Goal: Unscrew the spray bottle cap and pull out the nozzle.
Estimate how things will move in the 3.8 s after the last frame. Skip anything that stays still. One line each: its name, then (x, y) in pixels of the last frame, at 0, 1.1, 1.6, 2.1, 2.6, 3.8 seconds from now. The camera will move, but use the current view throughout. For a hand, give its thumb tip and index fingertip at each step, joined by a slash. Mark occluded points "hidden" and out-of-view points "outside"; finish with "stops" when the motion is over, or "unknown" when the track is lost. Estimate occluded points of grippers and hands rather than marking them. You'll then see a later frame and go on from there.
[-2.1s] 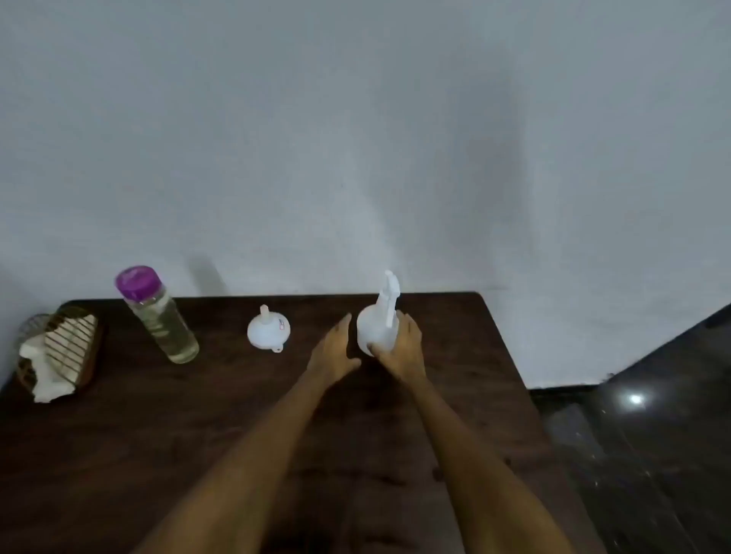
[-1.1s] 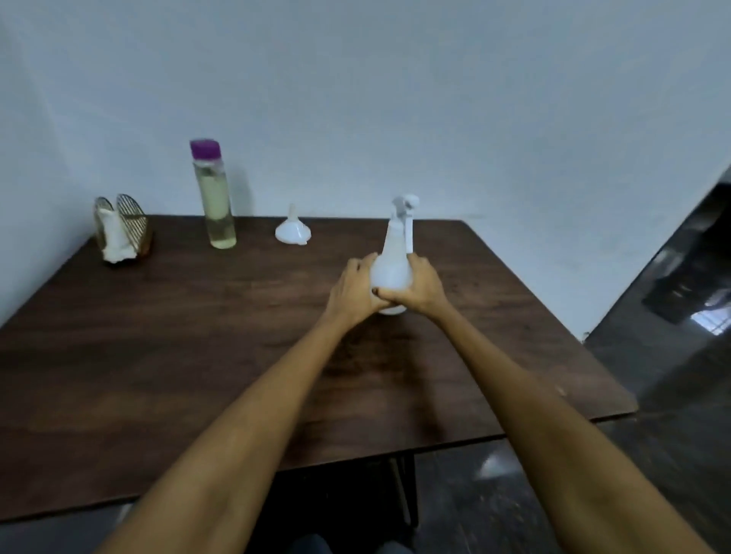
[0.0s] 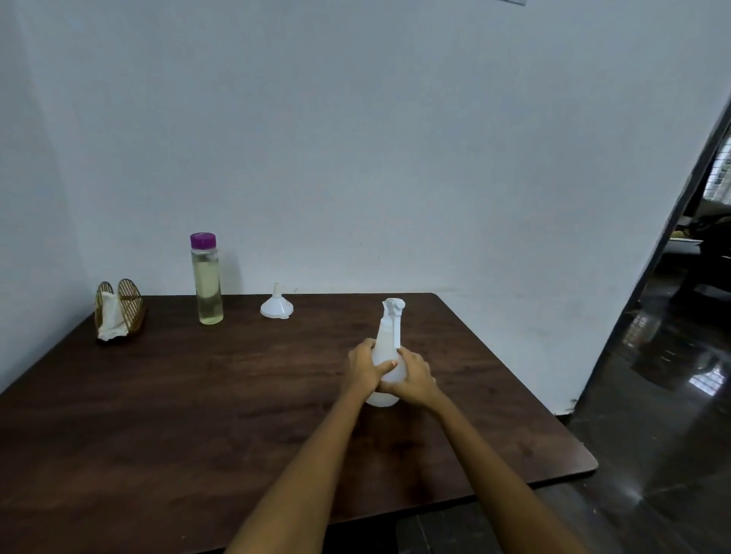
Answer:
right hand: (368, 385)/(391, 351) (393, 318)/(396, 316) (389, 302)/(382, 302) (381, 300)/(401, 306) (398, 304)/(386, 311) (380, 328)/(392, 317)

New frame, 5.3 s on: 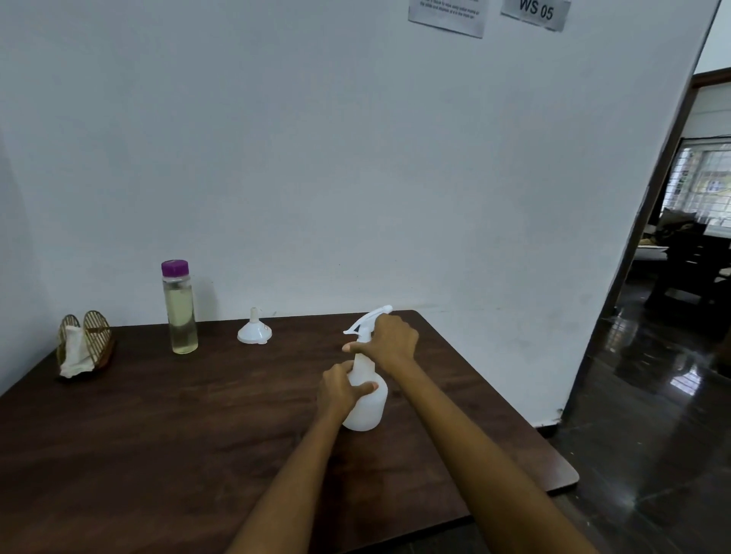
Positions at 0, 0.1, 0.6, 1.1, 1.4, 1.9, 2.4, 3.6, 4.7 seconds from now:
white trigger nozzle with tube: (368, 322) (366, 320) (362, 310) (387, 218) (354, 244) (330, 262) (324, 275) (330, 268) (347, 262)
right hand: (347, 342)/(376, 334) (347, 335)/(372, 333) (350, 335)/(359, 330) (374, 238)/(379, 241) (355, 266)/(362, 267) (335, 284)/(348, 274) (335, 300)/(349, 296) (349, 297)/(345, 277) (357, 289)/(360, 272)

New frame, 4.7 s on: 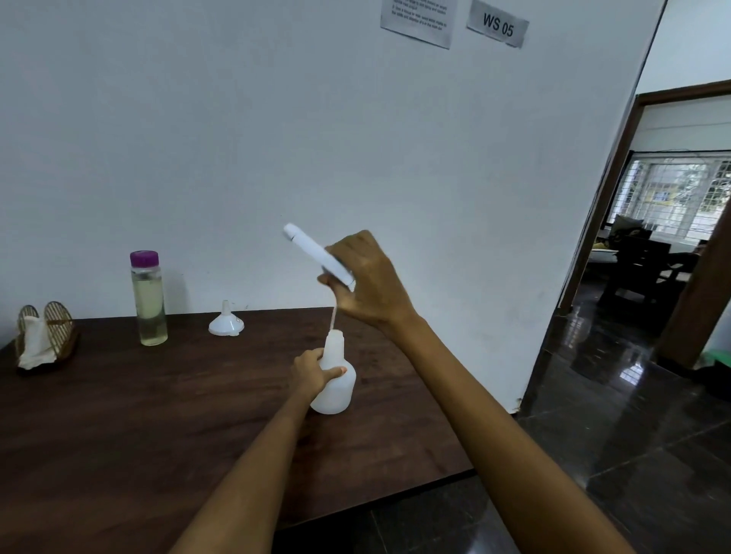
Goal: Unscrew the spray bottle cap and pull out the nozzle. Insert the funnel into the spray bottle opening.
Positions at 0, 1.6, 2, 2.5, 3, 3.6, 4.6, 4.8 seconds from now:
white trigger nozzle with tube: (320, 257) (427, 404) stops
white plastic funnel: (226, 322) (226, 322) (226, 322) (226, 322) (219, 322) (213, 343) (257, 374) (323, 315)
left hand: (344, 366)/(325, 356) (344, 367)/(323, 351) (328, 387)/(303, 362) (165, 387)/(165, 381) (152, 371)/(148, 363) (144, 380)/(143, 370) (240, 329)/(243, 326) (302, 307)/(286, 314)
right hand: (327, 277)/(330, 262) (438, 387)/(460, 371) (379, 348)/(384, 327) (228, 341)/(238, 314) (204, 321)/(236, 305) (194, 349)/(231, 321) (255, 345)/(253, 344) (344, 308)/(337, 298)

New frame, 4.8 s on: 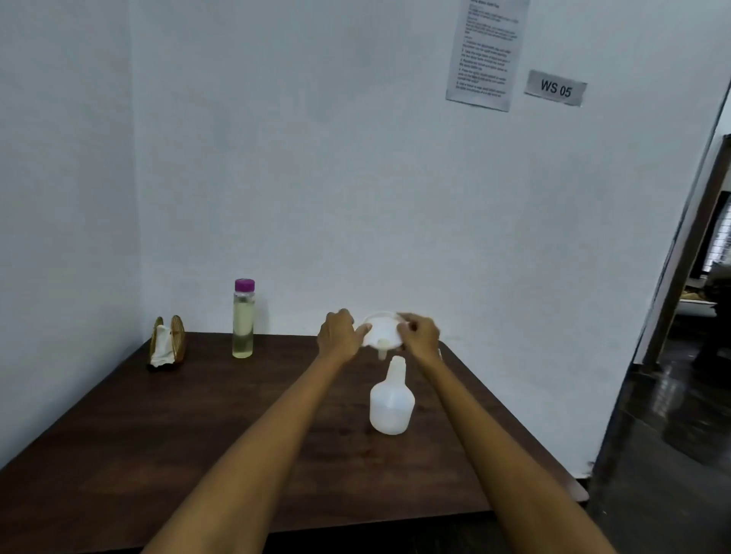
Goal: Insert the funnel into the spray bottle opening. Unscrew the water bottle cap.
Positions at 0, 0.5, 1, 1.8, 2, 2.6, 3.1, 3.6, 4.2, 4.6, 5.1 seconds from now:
white plastic funnel: (383, 334) (400, 321) (394, 336) stops
clear water bottle: (243, 326) (243, 326) (243, 326) (243, 326) (243, 326) (234, 322) (275, 369) (275, 390) (274, 382) stops
purple bottle cap: (244, 284) (244, 284) (244, 284) (244, 284) (244, 284) (231, 282) (277, 314) (276, 331) (275, 325) stops
left hand: (366, 323)/(352, 329) (377, 312)/(379, 319) (363, 327)/(360, 339) (206, 419)/(181, 407) (209, 414)/(179, 392) (198, 404)/(179, 382) (206, 413)/(190, 385) (279, 401)/(265, 382) (273, 393)/(264, 376) (296, 356)/(267, 346) (292, 360)/(267, 354)
right hand: (402, 327)/(396, 318) (424, 327)/(415, 316) (426, 312)/(429, 311) (260, 347)/(265, 341) (232, 345)/(246, 335) (220, 312)/(236, 305) (261, 357)/(271, 345) (257, 380)/(277, 361) (255, 373)/(273, 353) (257, 334)/(280, 328) (259, 334)/(264, 316)

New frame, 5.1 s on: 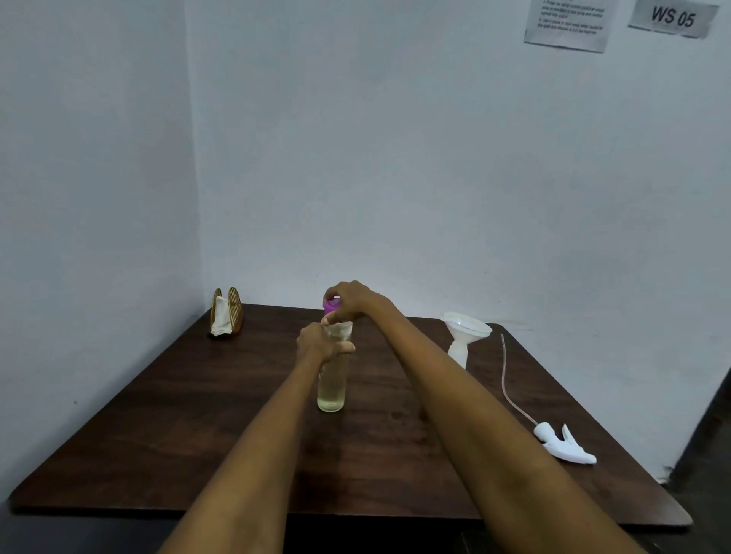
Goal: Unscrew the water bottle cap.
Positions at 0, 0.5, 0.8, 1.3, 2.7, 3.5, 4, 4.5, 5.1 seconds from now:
purple bottle cap: (335, 306) (332, 308) (332, 306) (335, 310) (334, 309) (333, 306) (332, 306) (354, 296) (555, 345)
left hand: (353, 346)/(328, 337) (353, 345)/(330, 340) (353, 345)/(329, 341) (356, 352)/(334, 339) (354, 348)/(333, 339) (353, 347)/(334, 339) (355, 349)/(336, 342) (356, 353)/(338, 341) (357, 398)/(322, 381)
right hand: (322, 318)/(327, 299) (324, 322)/(325, 299) (325, 322)/(325, 299) (330, 326)/(327, 306) (320, 316)/(342, 302) (352, 307)/(327, 311) (341, 315)/(327, 306) (368, 309)/(349, 299) (518, 334)/(549, 326)

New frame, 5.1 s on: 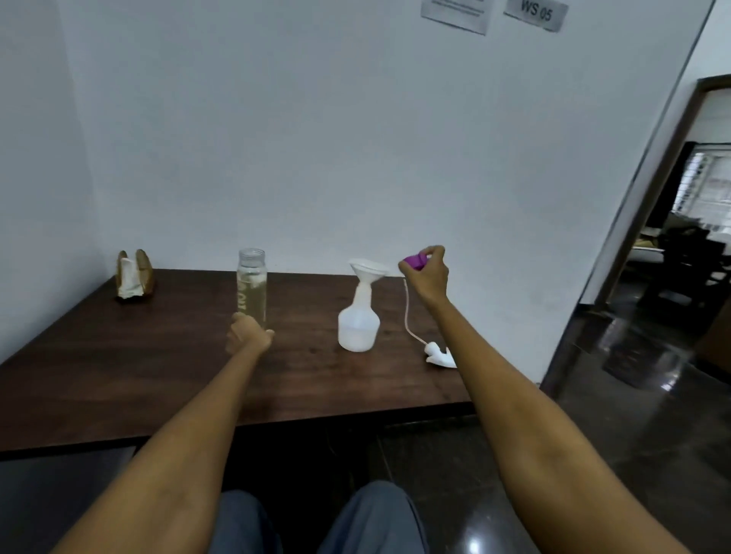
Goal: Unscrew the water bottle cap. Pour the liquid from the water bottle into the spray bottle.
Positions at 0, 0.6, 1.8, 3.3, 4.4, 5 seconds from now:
white plastic funnel: (369, 271) (369, 271) (369, 271) (369, 271) (323, 261) (321, 260)
clear water bottle: (251, 299) (250, 302) (304, 290) (390, 287) (380, 276) (390, 271)
purple bottle cap: (416, 262) hidden (414, 367) stops
left hand: (272, 332)/(238, 322) (285, 349)/(264, 342) (275, 333)/(278, 328) (298, 244)/(291, 268) (305, 269)/(305, 268) (302, 267)/(304, 268)
right hand: (401, 264)/(423, 256) (388, 346)/(401, 338) (285, 270)/(292, 261) (368, 270)/(373, 264) (358, 275)/(367, 268) (367, 276)/(369, 263)

